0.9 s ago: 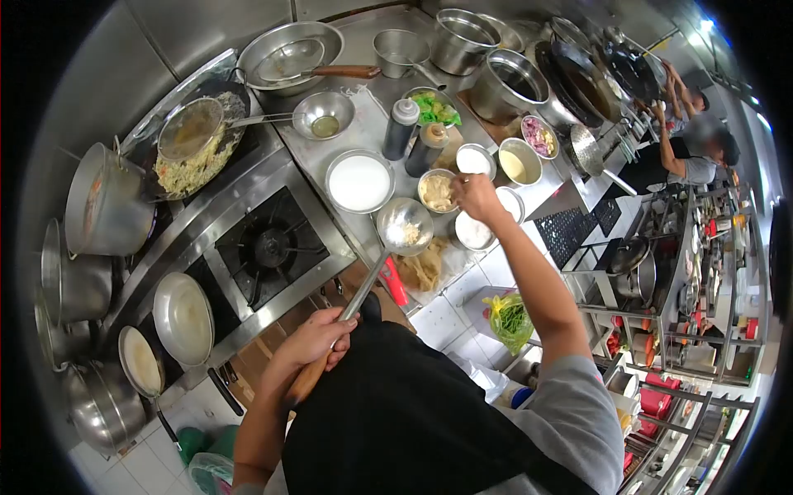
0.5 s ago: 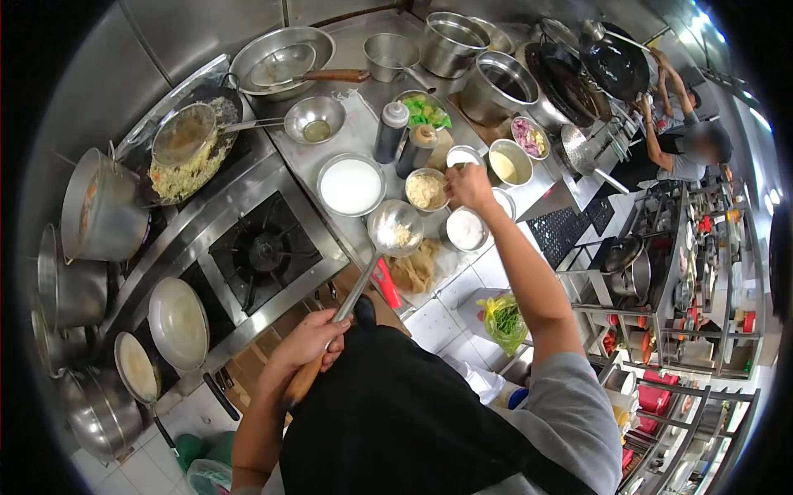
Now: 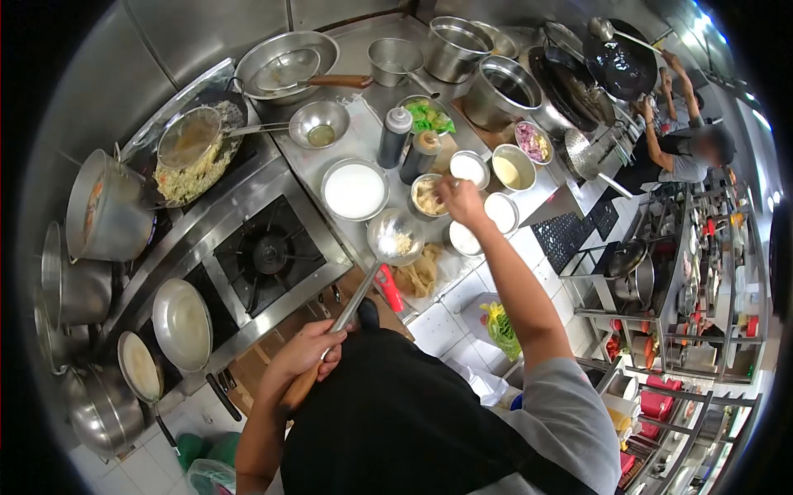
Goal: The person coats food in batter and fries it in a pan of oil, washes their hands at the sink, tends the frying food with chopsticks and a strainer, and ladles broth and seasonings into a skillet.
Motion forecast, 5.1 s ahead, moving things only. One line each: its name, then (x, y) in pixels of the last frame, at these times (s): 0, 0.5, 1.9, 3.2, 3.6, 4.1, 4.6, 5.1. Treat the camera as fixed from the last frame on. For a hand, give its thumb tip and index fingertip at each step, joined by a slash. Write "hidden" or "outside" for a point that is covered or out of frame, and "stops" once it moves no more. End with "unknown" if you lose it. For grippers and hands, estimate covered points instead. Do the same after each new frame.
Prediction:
long steel ladle with wooden handle: (364, 286) (357, 284) (336, 278) (329, 278) (326, 281) (222, 333) (173, 350) (196, 325)
small metal seasoning spoon: (436, 192) (451, 190) (462, 211) (457, 195) (445, 207) (460, 228) hidden hidden
left hand: (344, 335)/(350, 335) (319, 357)/(334, 348) (305, 354)/(320, 344) (302, 357)/(316, 345) (297, 359)/(312, 348) (242, 405)/(250, 389) (205, 385)/(212, 379) (258, 438)/(263, 440)
right hand: (442, 184)/(441, 188) (462, 187)/(455, 192) (468, 204)/(464, 207) (462, 198)/(459, 196) (454, 211)/(451, 209) (477, 232)/(482, 198) (196, 384)/(203, 385) (222, 348)/(221, 338)

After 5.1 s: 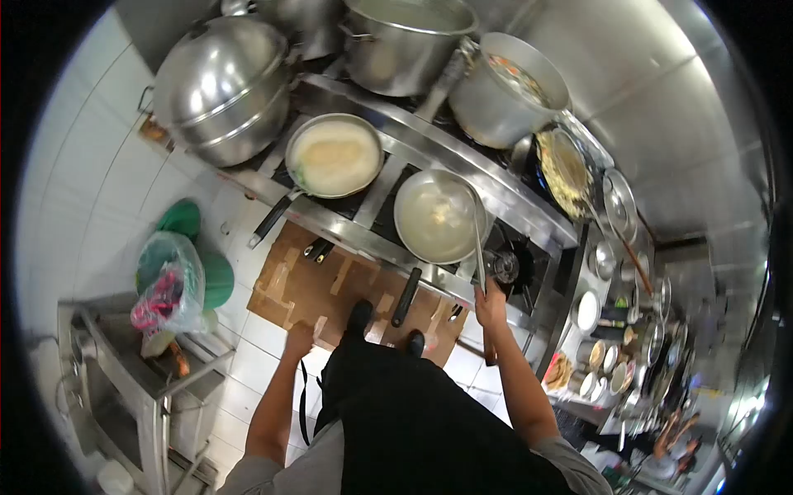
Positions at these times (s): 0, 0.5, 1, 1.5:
left hand: (312, 329)/(311, 333) (341, 412)/(351, 417) outside outside
right hand: (478, 285)/(481, 278) (486, 270)/(484, 278) (485, 257)/(474, 256) (477, 278)/(474, 280)

